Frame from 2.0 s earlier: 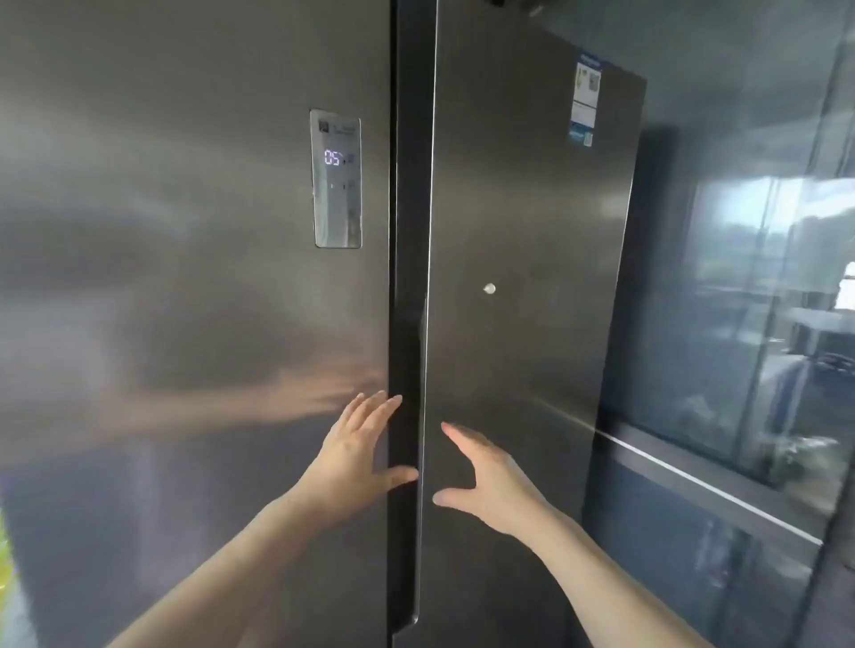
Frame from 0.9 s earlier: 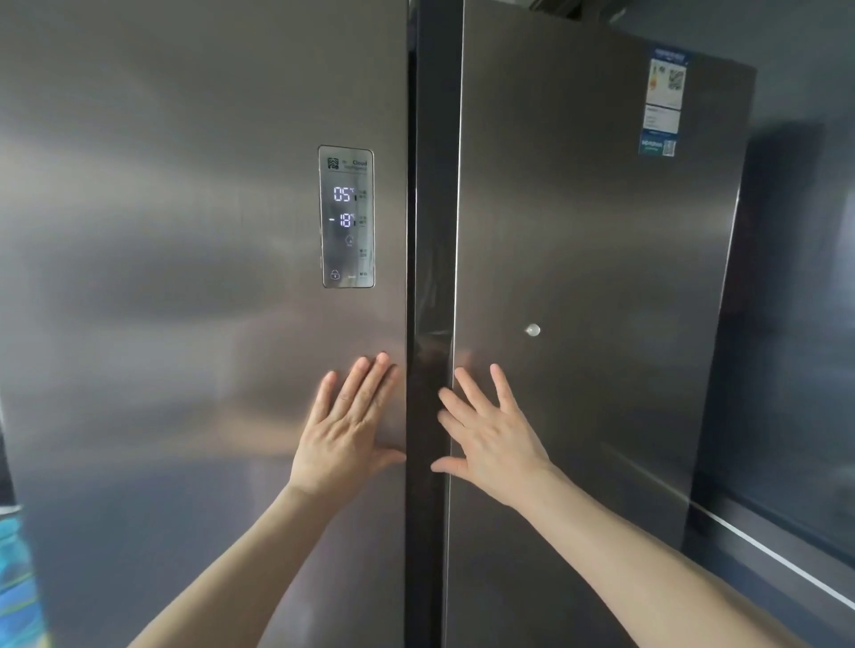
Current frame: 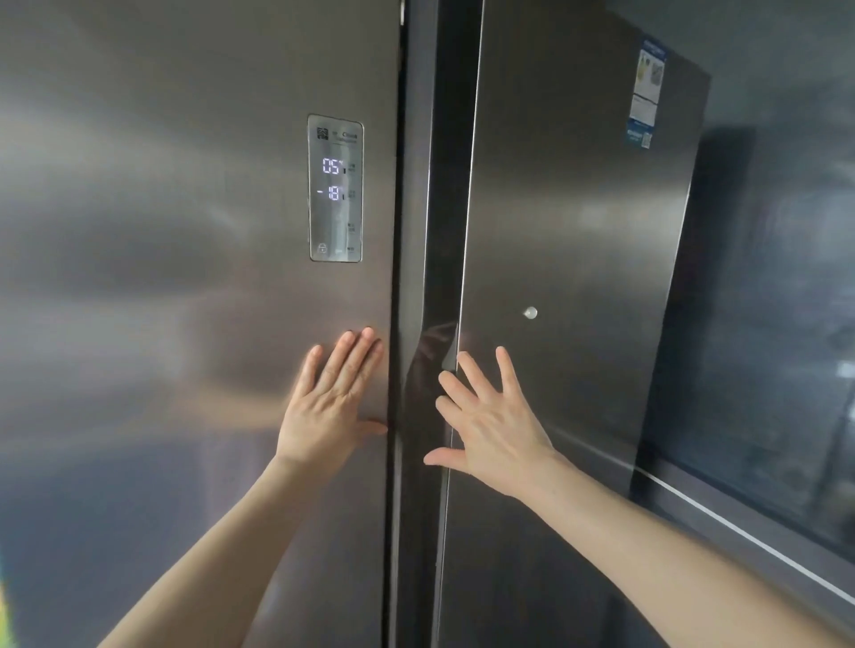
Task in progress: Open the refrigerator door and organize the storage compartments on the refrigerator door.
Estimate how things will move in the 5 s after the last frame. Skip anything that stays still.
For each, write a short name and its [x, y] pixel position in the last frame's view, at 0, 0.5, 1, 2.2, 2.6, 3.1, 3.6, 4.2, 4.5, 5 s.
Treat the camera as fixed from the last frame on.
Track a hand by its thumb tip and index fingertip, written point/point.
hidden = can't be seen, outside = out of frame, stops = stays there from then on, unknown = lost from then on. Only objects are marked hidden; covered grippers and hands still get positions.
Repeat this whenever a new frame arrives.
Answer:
right steel refrigerator door: [554, 374] [581, 401] [710, 405] outside [849, 438] [849, 451] outside outside outside outside
left hand: [382, 432]/[371, 345] [417, 411]/[396, 355] [568, 426]/[555, 361] outside [848, 453]/[826, 400] outside/[840, 402] outside/[851, 399] outside/[850, 389] outside/[832, 403] [582, 546]/[555, 478]
right hand: [428, 454]/[463, 411] [506, 499]/[533, 449] [700, 568]/[724, 517] outside outside outside outside outside outside [615, 559]/[621, 469]

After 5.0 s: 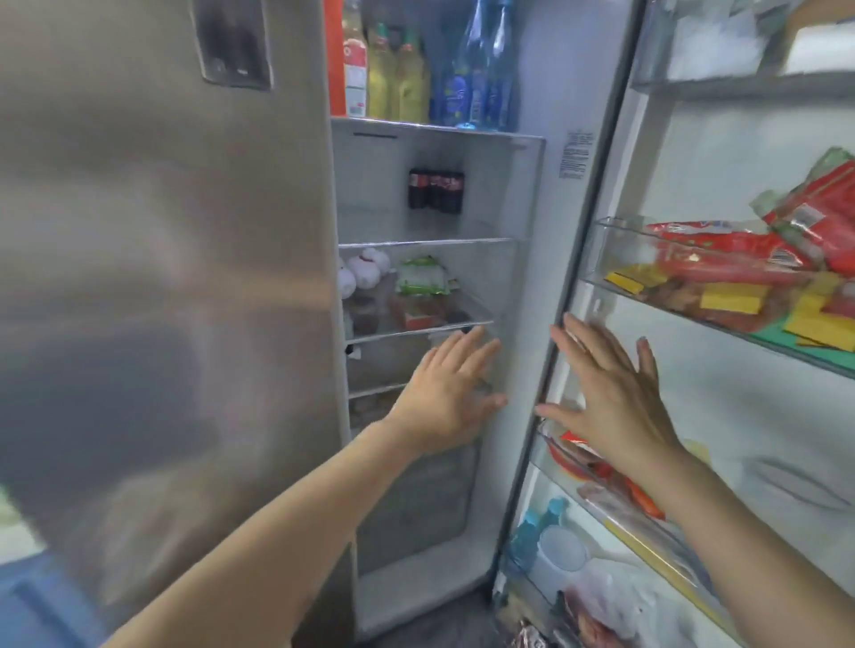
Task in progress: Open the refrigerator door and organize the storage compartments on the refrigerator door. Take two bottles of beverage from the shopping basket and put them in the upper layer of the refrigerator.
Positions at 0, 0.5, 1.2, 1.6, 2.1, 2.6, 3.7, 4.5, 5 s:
yellow tea bottle with green neck label: hidden outside outside outside outside outside [157, 647] outside outside
left hand: [505, 397]/[492, 341] [158, 571]/[151, 507] outside outside outside outside outside outside outside
right hand: [537, 410]/[556, 330] [222, 575]/[233, 477] outside outside outside outside [158, 640]/[135, 605] outside/[216, 634] outside

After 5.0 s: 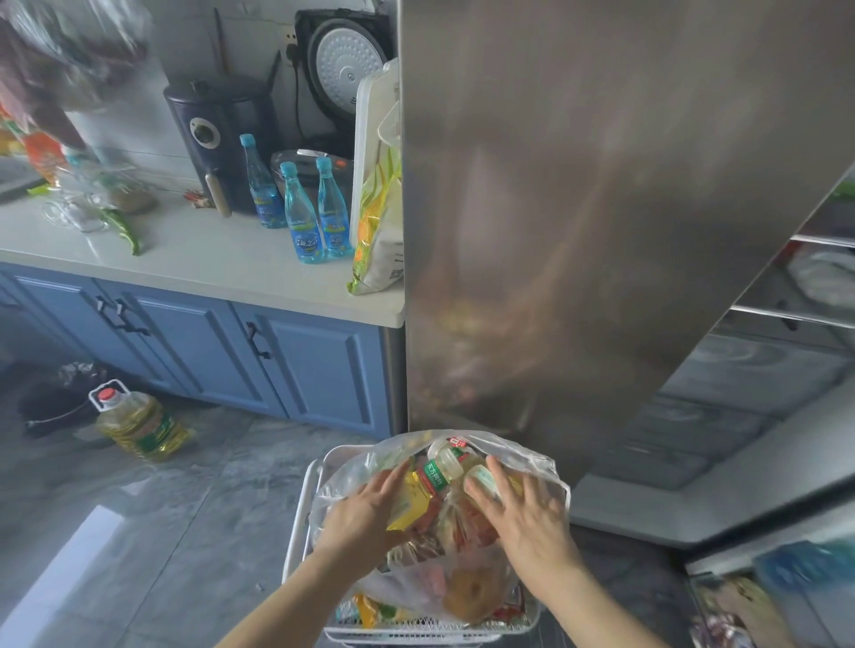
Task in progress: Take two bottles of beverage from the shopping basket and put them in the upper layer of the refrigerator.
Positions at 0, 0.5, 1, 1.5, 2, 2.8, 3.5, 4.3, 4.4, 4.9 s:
yellow tea bottle with green neck label: [405, 502] [409, 504] [411, 462] [489, 378] hidden outside outside outside outside outside
yellow tea bottle with green neck label: [490, 486] [480, 481] [476, 491] [645, 398] hidden hidden outside outside outside outside
left hand: [415, 529]/[410, 448] [432, 514]/[423, 455] [435, 467]/[410, 405] [515, 403]/[497, 296] outside unknown
right hand: [530, 539]/[471, 476] [502, 519]/[469, 454] [465, 523]/[477, 467] [558, 458]/[650, 367] outside unknown

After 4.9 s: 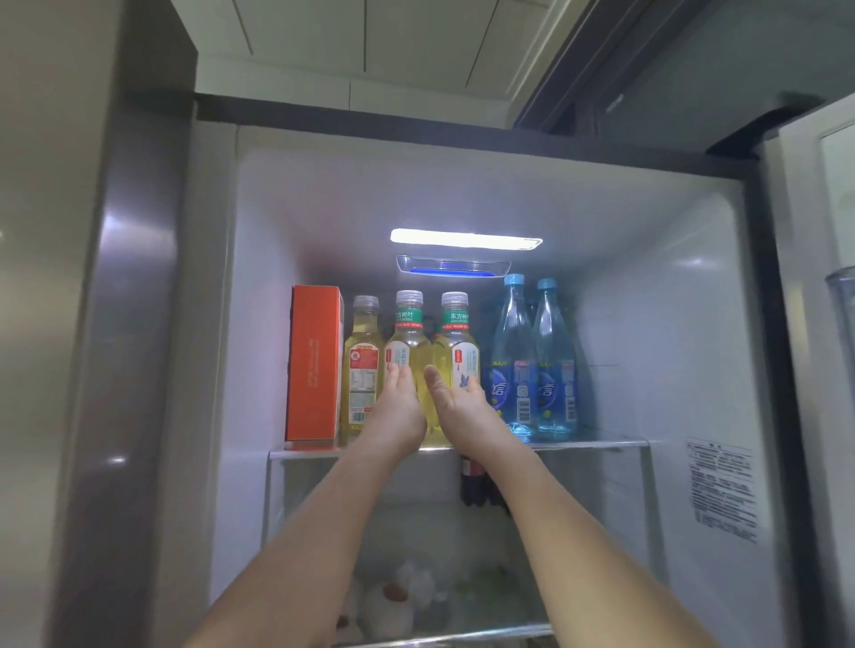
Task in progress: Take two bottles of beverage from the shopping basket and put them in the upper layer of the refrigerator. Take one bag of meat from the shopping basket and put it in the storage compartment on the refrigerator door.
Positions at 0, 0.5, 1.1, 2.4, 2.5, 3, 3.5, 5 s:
left hand: [413, 404]/[400, 358] [408, 401]/[397, 358] [409, 371]/[395, 346] unknown
right hand: [428, 363]/[451, 372] [425, 348]/[464, 374] [474, 344]/[463, 391] unknown

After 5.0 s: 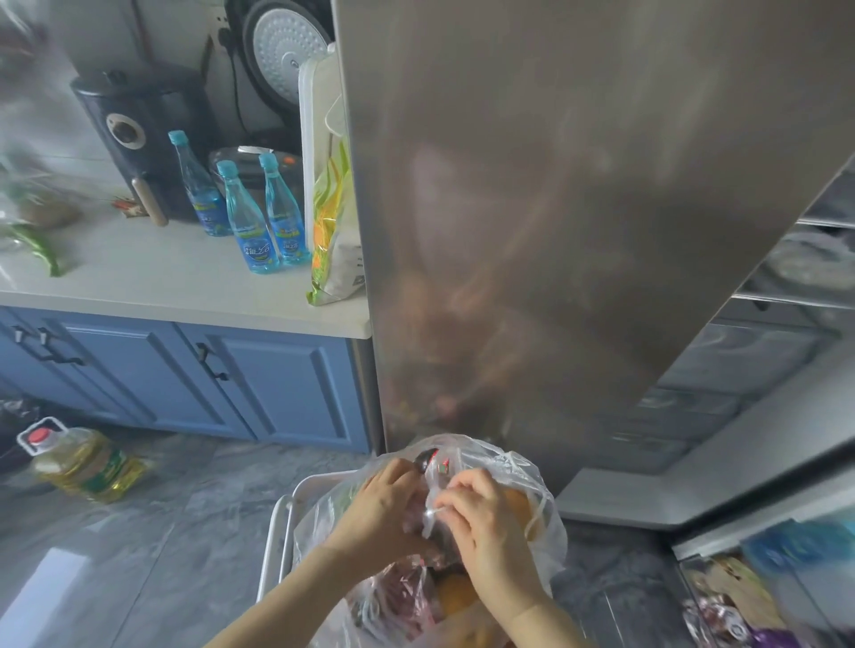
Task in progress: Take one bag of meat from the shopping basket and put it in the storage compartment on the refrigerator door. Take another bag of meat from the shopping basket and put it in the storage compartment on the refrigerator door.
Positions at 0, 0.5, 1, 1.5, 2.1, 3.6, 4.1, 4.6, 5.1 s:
knotted clear bag of red meat: [427, 514] [426, 531] [427, 522] [477, 471] hidden outside outside outside hidden
left hand: [439, 547]/[424, 503] [411, 575]/[419, 475] [411, 563]/[424, 468] [456, 511]/[486, 405] unknown
right hand: [438, 507]/[435, 509] [448, 572]/[449, 481] [430, 559]/[431, 471] [478, 522]/[492, 426] unknown

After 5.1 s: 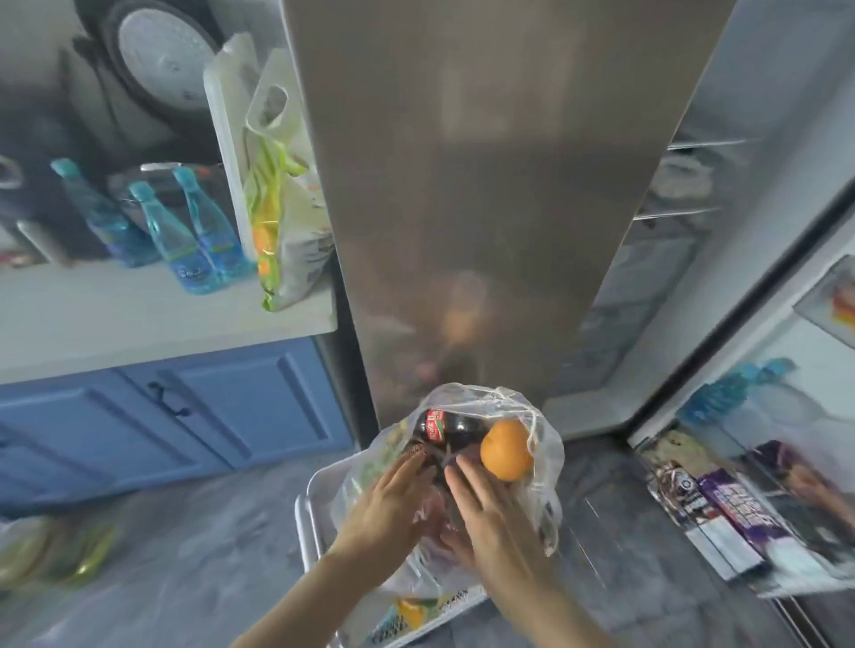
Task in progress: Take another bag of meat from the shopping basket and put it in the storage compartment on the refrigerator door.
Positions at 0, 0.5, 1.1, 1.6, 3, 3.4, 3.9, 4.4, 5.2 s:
knotted clear bag of red meat: [430, 521] [430, 521] [395, 520] [413, 487] [415, 495] [418, 489] [434, 417] outside outside
left hand: [434, 514]/[436, 451] [391, 620]/[420, 518] [379, 596]/[416, 498] [431, 480]/[446, 442] [396, 562]/[423, 464] [415, 514]/[438, 454] [418, 437]/[457, 381] [671, 382]/[756, 309] unknown
right hand: [446, 549]/[449, 474] [432, 588]/[443, 510] [409, 575]/[432, 506] [452, 499]/[465, 466] [431, 576]/[452, 485] [421, 557]/[449, 476] [436, 476]/[461, 397] [693, 413]/[782, 303] unknown

